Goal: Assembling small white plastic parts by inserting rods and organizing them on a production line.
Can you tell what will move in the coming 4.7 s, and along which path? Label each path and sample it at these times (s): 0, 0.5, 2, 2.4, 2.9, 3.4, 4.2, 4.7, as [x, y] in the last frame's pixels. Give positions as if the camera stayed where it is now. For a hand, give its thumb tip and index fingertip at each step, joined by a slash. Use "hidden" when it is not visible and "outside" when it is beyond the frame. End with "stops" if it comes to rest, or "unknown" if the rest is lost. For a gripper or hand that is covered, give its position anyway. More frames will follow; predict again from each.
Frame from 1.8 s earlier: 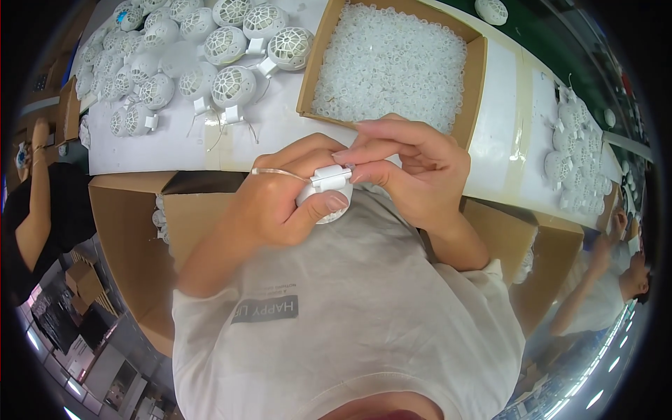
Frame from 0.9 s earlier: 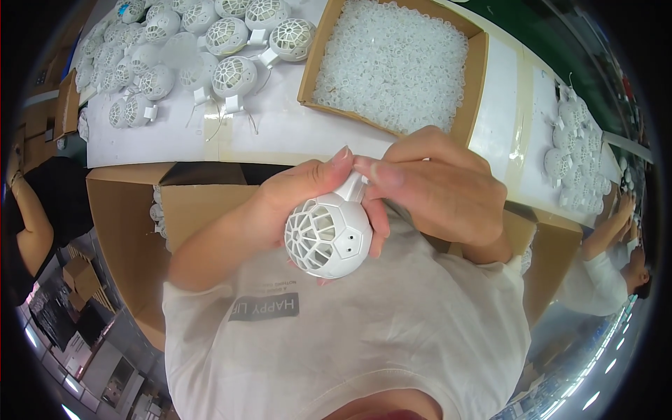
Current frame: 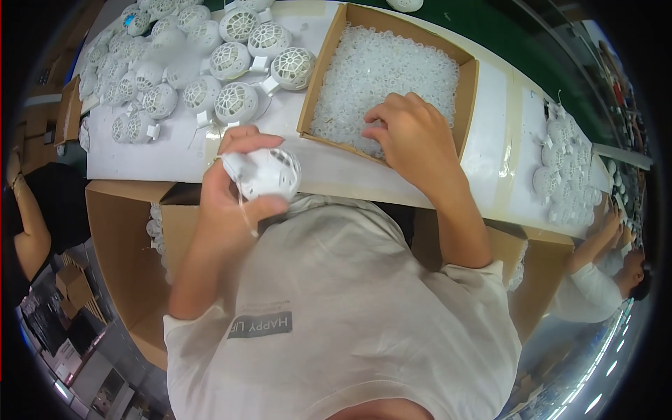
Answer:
white lattice ball housing with wires: [266, 175] [307, 171] [340, 208] [332, 207] [328, 196] [135, 261] hidden hidden
white lattice ball housing with wires: [142, 128] [142, 128] [142, 128] [142, 128] [142, 128] [142, 128] [195, 149] [293, 211]
left hand: [279, 195]/[278, 136] [268, 142]/[316, 144] [352, 191]/[356, 144] [345, 217]/[332, 136] [353, 216]/[338, 150] [132, 253]/[117, 226] [156, 157]/[185, 108] [311, 199]/[317, 186]
right hand: [378, 124]/[380, 125] [387, 130]/[389, 121] [359, 181]/[366, 180] [333, 215]/[331, 187] [326, 204]/[323, 172] [390, 115]/[389, 104] [370, 141]/[363, 125] [365, 131]/[355, 114]

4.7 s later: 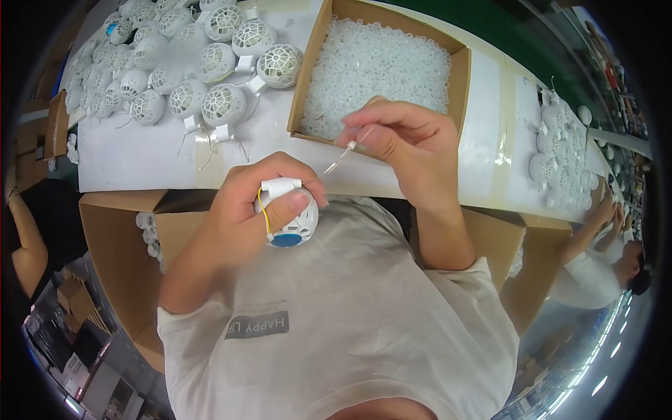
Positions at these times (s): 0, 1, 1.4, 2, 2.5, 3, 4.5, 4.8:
white lattice ball housing with wires: [289, 214] [321, 212] [325, 222] [341, 255] [331, 240] [324, 216] [308, 172] [320, 174]
left hand: [306, 202]/[312, 188] [356, 241]/[332, 180] [356, 260]/[339, 197] [343, 233]/[375, 227] [353, 302]/[360, 200] [367, 260]/[336, 119] [300, 144]/[312, 124] [310, 152]/[323, 134]
right hand: [359, 128]/[348, 111] [342, 207]/[340, 185] [337, 226]/[337, 205] [354, 221]/[362, 217] [344, 248]/[330, 220] [329, 224]/[319, 187] [380, 124]/[364, 111] [376, 137]/[362, 127]

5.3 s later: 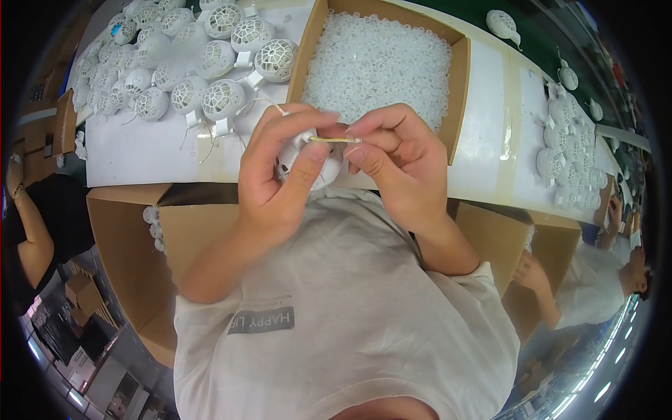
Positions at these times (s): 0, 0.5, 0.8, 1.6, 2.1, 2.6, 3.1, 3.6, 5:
white lattice ball housing with wires: [311, 163] [325, 173] [324, 181] [345, 203] [345, 208] [146, 271] hidden hidden hidden
white lattice ball housing with wires: [224, 100] [224, 100] [224, 100] [224, 100] [224, 100] [224, 100] [225, 103] [284, 119] [330, 82]
left hand: [322, 153]/[326, 113] [341, 190]/[315, 107] [352, 196]/[330, 125] [363, 240]/[346, 137] [368, 230]/[349, 121] [151, 277]/[131, 246] [211, 121]/[237, 105] [318, 102]/[320, 93] [367, 87]/[350, 68]
right hand: [348, 150]/[349, 135] [369, 149]/[372, 132] [361, 167]/[365, 145] [370, 183]/[378, 164] [377, 167]/[389, 156] [375, 113]/[377, 105] [378, 113]/[378, 100] [367, 113]/[360, 98] [402, 106]/[405, 87]

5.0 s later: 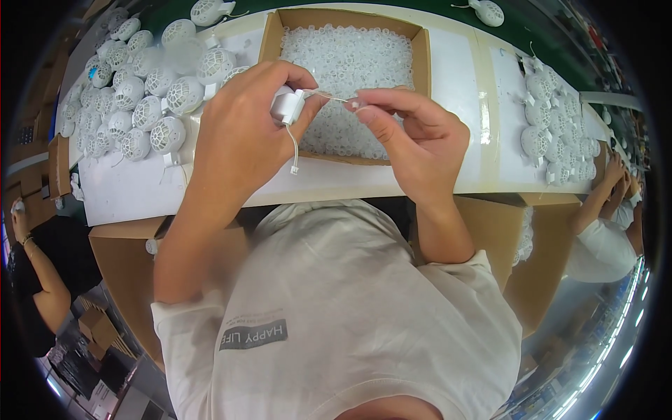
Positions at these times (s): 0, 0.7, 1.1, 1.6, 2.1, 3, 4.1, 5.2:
white lattice ball housing with wires: [284, 106] [303, 169] [306, 192] [295, 238] [293, 254] [241, 223] [235, 163] [292, 205]
left hand: [324, 102]/[304, 86] [344, 211]/[321, 85] [347, 258]/[335, 83] [316, 280]/[343, 101] [302, 298]/[349, 109] [212, 198]/[237, 147] [270, 166]/[270, 141] [325, 209]/[297, 140]
right hand: [362, 115]/[362, 95] [342, 148]/[334, 135] [323, 187]/[317, 169] [323, 205]/[317, 197] [328, 210]/[325, 202] [328, 116]/[331, 114] [312, 160]/[297, 141] [312, 183]/[309, 168]

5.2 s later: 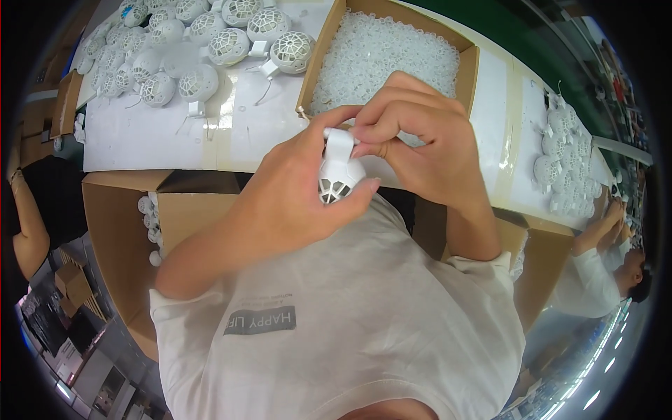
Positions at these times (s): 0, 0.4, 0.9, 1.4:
white lattice ball housing with wires: [340, 173] [138, 251] hidden hidden
white lattice ball housing with wires: [197, 83] [197, 83] [201, 81] [260, 127]
left hand: [365, 186]/[349, 114] [149, 255]/[129, 212] [188, 95]/[215, 82] [245, 92]/[262, 77]
right hand: [360, 158]/[365, 140] [386, 108]/[385, 92] [383, 100]/[384, 94] [373, 103]/[367, 92]

